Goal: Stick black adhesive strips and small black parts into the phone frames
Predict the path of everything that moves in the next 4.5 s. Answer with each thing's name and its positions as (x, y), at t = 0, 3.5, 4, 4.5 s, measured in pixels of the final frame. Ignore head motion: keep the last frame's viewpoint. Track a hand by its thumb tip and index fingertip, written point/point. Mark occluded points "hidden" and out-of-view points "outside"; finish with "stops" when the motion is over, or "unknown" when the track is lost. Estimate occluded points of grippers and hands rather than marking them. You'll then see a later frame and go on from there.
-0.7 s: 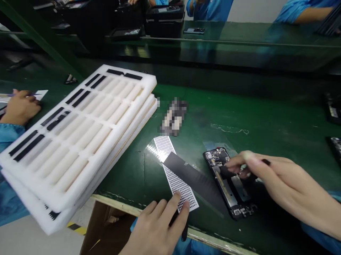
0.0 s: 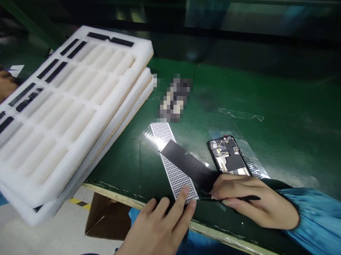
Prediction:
black tweezers: (234, 198) (279, 126) hidden hidden
black phone frame: (230, 161) hidden (264, 161) (258, 116)
right hand: (225, 199)/(212, 200) (278, 116)/(268, 123) (261, 164)/(253, 160) (269, 117)/(277, 124)

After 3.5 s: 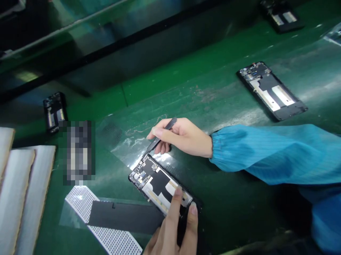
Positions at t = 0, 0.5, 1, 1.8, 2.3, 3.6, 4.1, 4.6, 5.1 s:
black tweezers: (160, 137) hidden hidden (52, 207) (43, 230) outside outside (81, 169) (121, 123)
small black plastic part: hidden hidden hidden outside outside outside outside outside (26, 239)
black phone frame: hidden (155, 191) (152, 132) (148, 49) stops
right hand: (149, 132)/(150, 141) (177, 175)/(175, 171) (161, 123)/(168, 127) (21, 224)/(62, 220) (26, 237)/(48, 245) outside outside unknown

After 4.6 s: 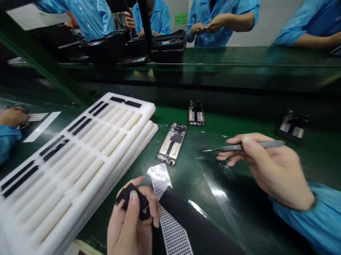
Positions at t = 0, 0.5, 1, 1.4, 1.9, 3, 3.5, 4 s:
black tweezers: (226, 166) (237, 147) (232, 150) (246, 147) (247, 161) hidden hidden outside
small black plastic part: (133, 200) (161, 180) (181, 166) (193, 158) (209, 165) hidden outside (159, 249)
black phone frame: (196, 113) (196, 113) (196, 113) (196, 113) (196, 113) (222, 116) (246, 163) (226, 240)
left hand: (141, 193)/(144, 181) (183, 173)/(200, 157) (187, 167)/(203, 155) (197, 160)/(199, 151) (217, 167)/(222, 167) unknown

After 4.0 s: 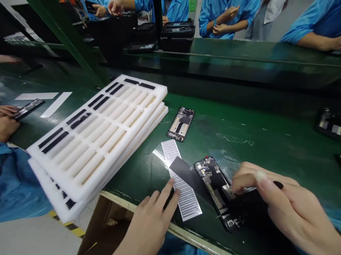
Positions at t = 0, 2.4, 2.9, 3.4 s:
black tweezers: (261, 190) (233, 154) (222, 158) (236, 149)
right hand: (245, 173)/(229, 192) (223, 156)/(215, 162) (217, 157)/(209, 161) (236, 144)/(222, 148)

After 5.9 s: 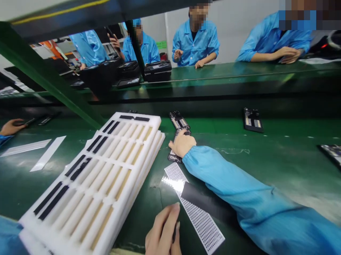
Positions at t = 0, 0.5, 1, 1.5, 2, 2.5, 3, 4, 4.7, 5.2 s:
black tweezers: hidden hidden hidden (194, 158) (202, 154) (211, 169) (232, 156) (226, 141) (245, 144) (242, 148)
small black plastic part: hidden (183, 220) (185, 202) (185, 193) (185, 184) (186, 191) (184, 194) (196, 158) (216, 157) (220, 159)
black phone frame: (178, 147) (243, 204) (245, 203) stops
white sheet of black dots: (194, 208) (199, 217) (198, 209) stops
sheet of black adhesive strips: (205, 200) (209, 206) (211, 201) (207, 198) stops
right hand: (173, 143)/(178, 138) (235, 196)/(231, 164) unknown

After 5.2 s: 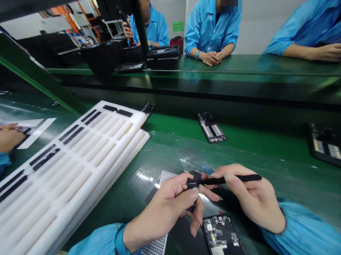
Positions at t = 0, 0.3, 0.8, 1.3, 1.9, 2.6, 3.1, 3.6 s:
black tweezers: (226, 180) (235, 187) (209, 226) outside outside outside (243, 225) (255, 250)
small black plastic part: (194, 187) (194, 195) (115, 247) hidden hidden hidden hidden hidden
black phone frame: (223, 238) (223, 238) (223, 238) (223, 238) (223, 238) (223, 238) (223, 238) outside
left hand: (201, 189)/(215, 191) (198, 190)/(215, 190) (122, 245)/(134, 222) outside outside outside unknown
right hand: (225, 174)/(212, 180) (230, 186)/(216, 185) (202, 213)/(198, 225) outside outside outside (235, 219)/(227, 230) (241, 243)/(228, 236)

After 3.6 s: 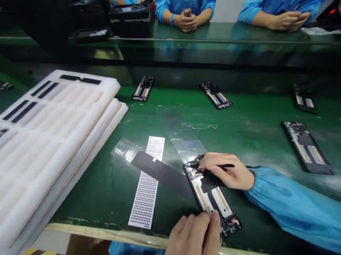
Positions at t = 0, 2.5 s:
black phone frame: (212, 196) (205, 94)
left hand: (209, 228)/(217, 215) (17, 113)/(10, 107)

